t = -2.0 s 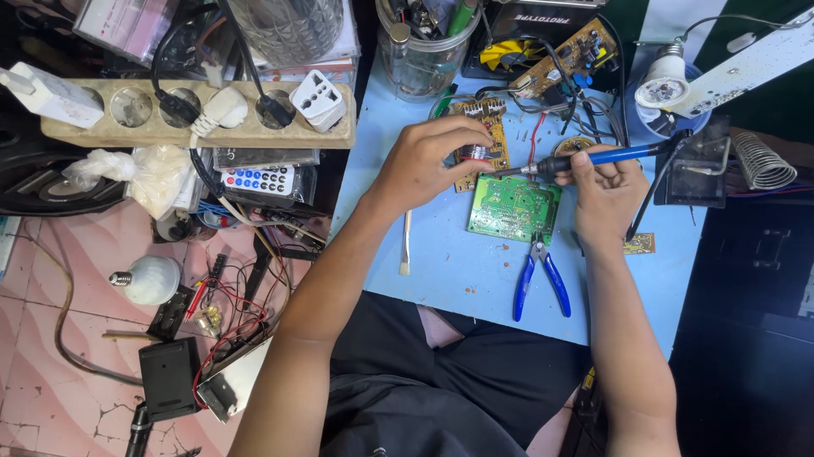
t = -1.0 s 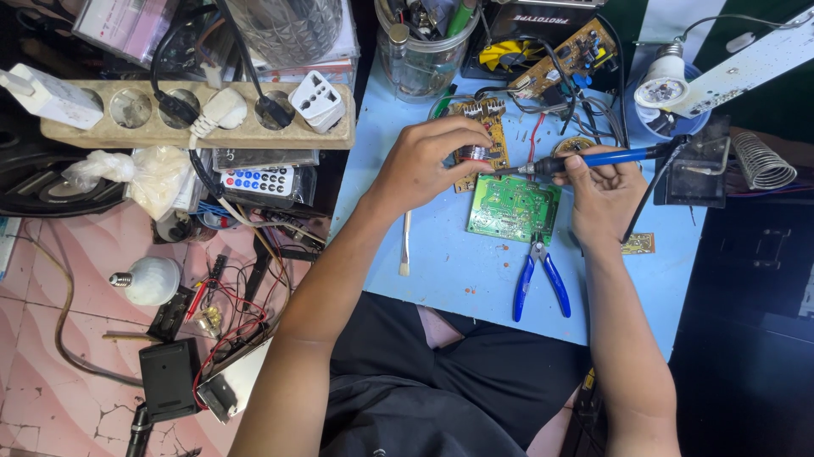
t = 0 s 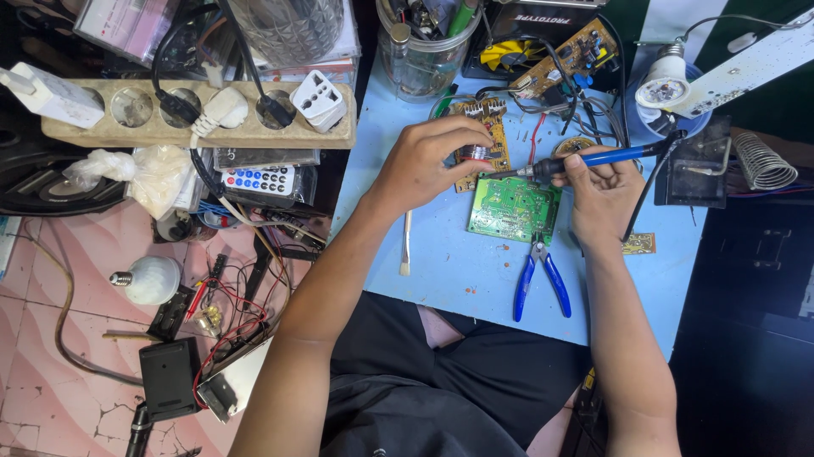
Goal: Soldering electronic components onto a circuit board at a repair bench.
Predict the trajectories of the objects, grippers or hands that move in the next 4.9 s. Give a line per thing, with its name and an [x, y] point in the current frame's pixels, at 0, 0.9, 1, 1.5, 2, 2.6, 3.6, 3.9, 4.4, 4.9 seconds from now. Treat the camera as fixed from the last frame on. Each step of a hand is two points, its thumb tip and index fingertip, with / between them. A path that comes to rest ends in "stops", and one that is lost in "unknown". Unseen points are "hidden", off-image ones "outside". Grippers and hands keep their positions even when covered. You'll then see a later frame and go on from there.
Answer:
right hand: [571, 153]/[576, 153] [590, 150]/[589, 151] [584, 151]/[586, 152] [570, 154]/[580, 153] [573, 153]/[580, 153] [572, 153]/[577, 154] [571, 153]/[579, 154] [570, 153]/[578, 153] [577, 153]/[582, 153] [570, 152]/[578, 152]

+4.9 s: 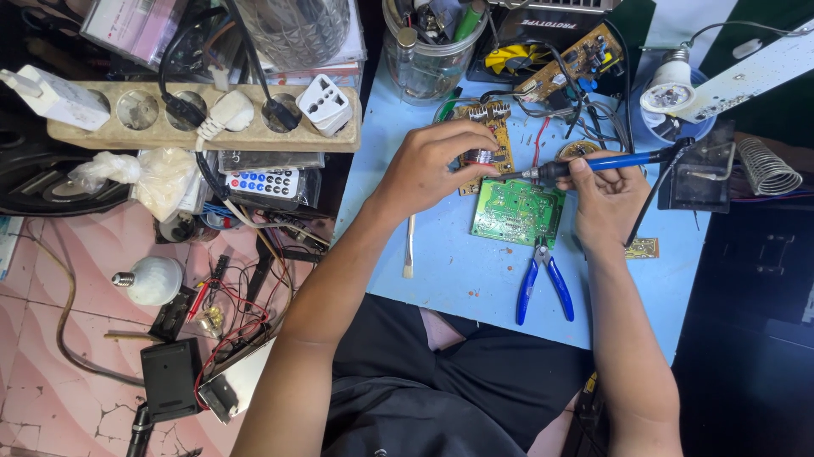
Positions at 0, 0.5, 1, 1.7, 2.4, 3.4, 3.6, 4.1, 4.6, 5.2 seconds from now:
blue-handled soldering iron: [589, 165] [584, 165] [600, 165] [594, 169] [595, 170] [597, 169] [596, 169] [595, 169] [597, 167] [614, 165]
right hand: [575, 156]/[583, 156] [573, 157]/[579, 158] [594, 152]/[593, 159] [582, 155]/[588, 161] [583, 157]/[590, 162] [586, 156]/[590, 156] [586, 156]/[588, 158] [584, 156]/[589, 159] [589, 150]/[592, 156] [615, 149]/[610, 154]

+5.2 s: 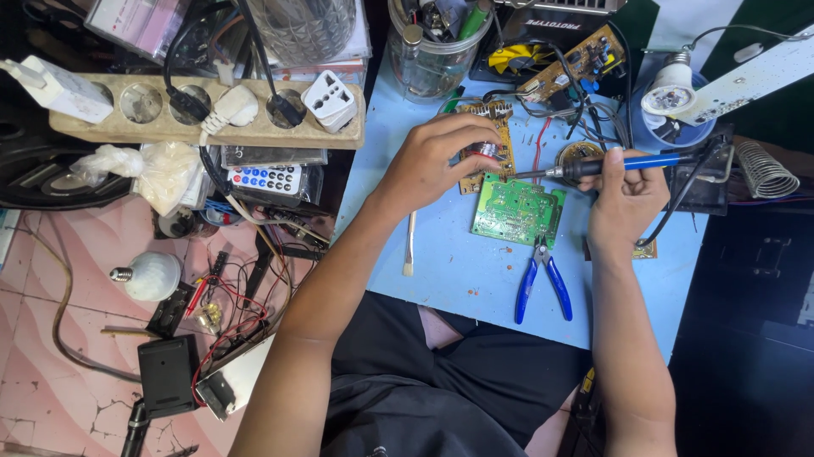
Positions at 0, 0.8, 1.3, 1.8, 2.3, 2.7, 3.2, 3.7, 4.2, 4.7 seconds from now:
blue-handled soldering iron: [614, 165] [639, 162] [630, 157] [629, 154] [625, 159] [620, 161] [617, 169] [612, 169] [583, 176] [578, 180]
red spool of solder wire: [482, 151] [497, 167] [494, 156] [497, 155] [498, 154] [499, 150] [492, 151] [501, 160] [526, 185] [532, 184]
left hand: [500, 163]/[503, 141] [502, 179]/[503, 160] [500, 167]/[502, 150] [492, 165]/[499, 150] [502, 162]/[511, 139] [501, 158]/[511, 133] [482, 145]/[511, 130] [497, 154]/[496, 141] [518, 180]/[515, 168] [525, 177]/[529, 172]
right hand: [616, 149]/[611, 155] [655, 154]/[640, 150] [634, 153]/[651, 140] [621, 151]/[640, 139] [616, 150]/[622, 150] [611, 151]/[617, 152] [606, 159]/[615, 157] [599, 162]/[606, 159] [563, 178]/[572, 166] [556, 184]/[563, 171]

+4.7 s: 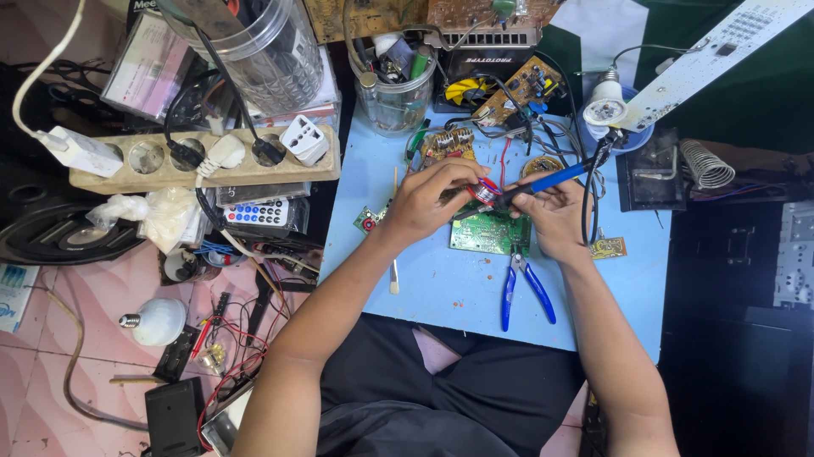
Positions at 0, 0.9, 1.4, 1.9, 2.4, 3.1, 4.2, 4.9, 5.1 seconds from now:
blue-handled soldering iron: [534, 187] [541, 190] [519, 202] [507, 219] [497, 221] [502, 231] [553, 182] [549, 182] [546, 183]
red spool of solder wire: [486, 192] [476, 179] [479, 174] [463, 185] [447, 206] [446, 199] [431, 188] stops
left hand: [480, 186]/[480, 181] [472, 179]/[478, 184] [476, 173]/[478, 175] [464, 180]/[471, 175] [452, 204]/[458, 201] [452, 202]/[457, 201] [441, 179]/[443, 176] stops
right hand: [515, 192]/[520, 181] [520, 194]/[529, 182] [496, 194]/[502, 180] [502, 197]/[505, 199] [497, 210]/[498, 211] [494, 214]/[499, 208] [545, 190]/[549, 171] [536, 177]/[542, 174] [534, 180]/[539, 178]

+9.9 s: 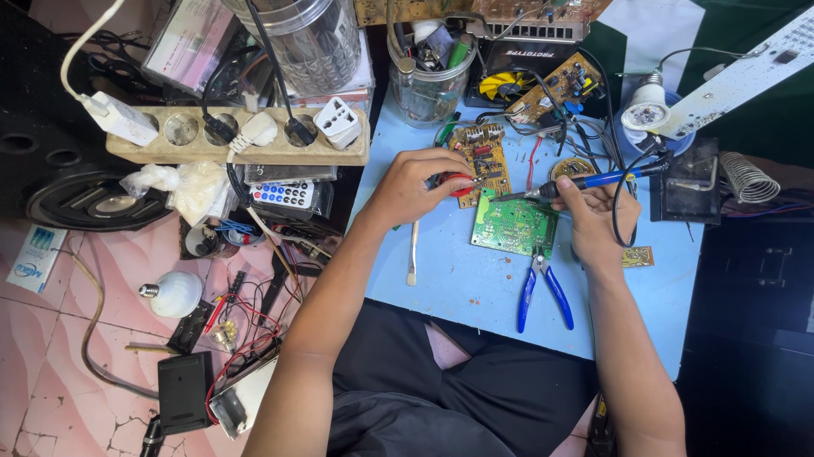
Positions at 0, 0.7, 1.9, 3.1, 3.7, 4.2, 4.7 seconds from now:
red spool of solder wire: [459, 184] [461, 186] [477, 188] stops
left hand: [473, 180]/[475, 175] [473, 183]/[477, 180] [488, 197]/[498, 178] [486, 199]/[495, 183] stops

